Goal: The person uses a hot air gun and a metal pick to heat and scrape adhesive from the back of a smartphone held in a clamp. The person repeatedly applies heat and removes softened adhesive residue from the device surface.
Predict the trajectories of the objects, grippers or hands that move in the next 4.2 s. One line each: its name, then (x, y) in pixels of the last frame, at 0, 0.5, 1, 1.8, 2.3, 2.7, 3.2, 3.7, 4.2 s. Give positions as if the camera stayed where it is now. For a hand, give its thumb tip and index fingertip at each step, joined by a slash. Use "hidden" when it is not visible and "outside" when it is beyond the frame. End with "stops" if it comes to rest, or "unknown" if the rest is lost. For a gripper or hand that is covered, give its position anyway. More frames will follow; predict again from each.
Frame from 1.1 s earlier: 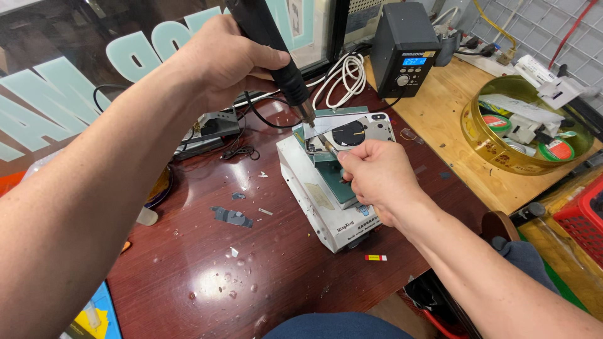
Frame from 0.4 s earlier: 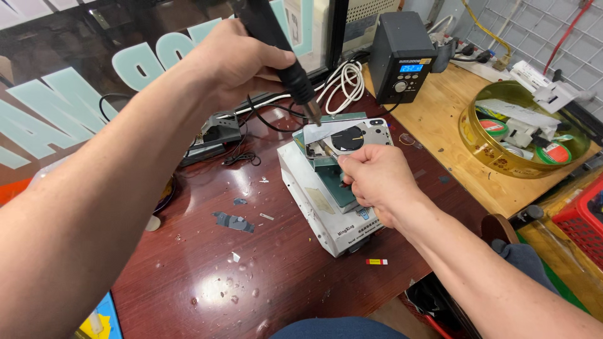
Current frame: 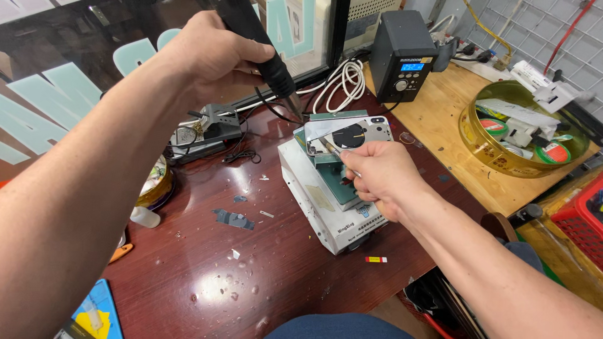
black hot air gun: (261, 51) (261, 55) (252, 62) (264, 58) (258, 57) (261, 59) (272, 49) stops
thin metal pick: (336, 152) (333, 152) (324, 156) (328, 155) (325, 155) (325, 156) (326, 154) stops
left hand: (270, 50)/(268, 43) (272, 61)/(271, 55) (265, 66)/(262, 63) (275, 62)/(275, 54) (268, 59)/(266, 56) (273, 60)/(271, 53) (279, 51)/(272, 40) (286, 50)/(282, 42) (282, 51)/(282, 42)
right hand: (343, 154)/(348, 164) (341, 156)/(347, 166) (333, 164)/(342, 175) (335, 157)/(341, 169) (330, 166)/(339, 173) (328, 165)/(333, 174) (329, 164)/(335, 169) (334, 162)/(337, 168) (335, 159)/(337, 166)

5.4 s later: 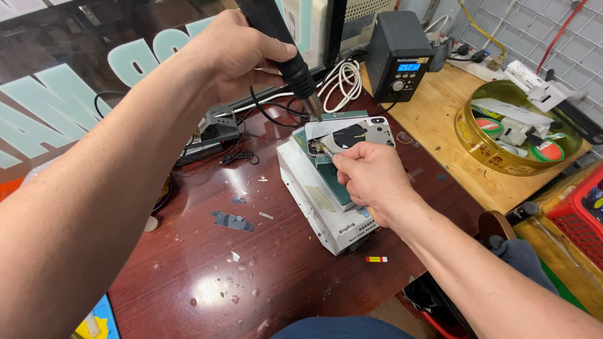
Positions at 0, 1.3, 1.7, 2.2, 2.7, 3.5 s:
black hot air gun: (280, 47) (299, 52) (290, 44) (151, 130) (151, 195) (147, 115)
thin metal pick: (328, 152) (340, 149) (347, 136) (355, 116) (352, 122) (353, 121)
left hand: (293, 51)/(293, 43) (310, 53)/(309, 46) (295, 43)/(290, 32) (174, 155)/(174, 150) (172, 214)/(171, 205) (190, 119)/(185, 114)
right hand: (336, 159)/(339, 166) (343, 154)/(344, 163) (349, 142)/(353, 151) (358, 133)/(366, 131) (363, 135)/(370, 131) (368, 121)/(361, 117)

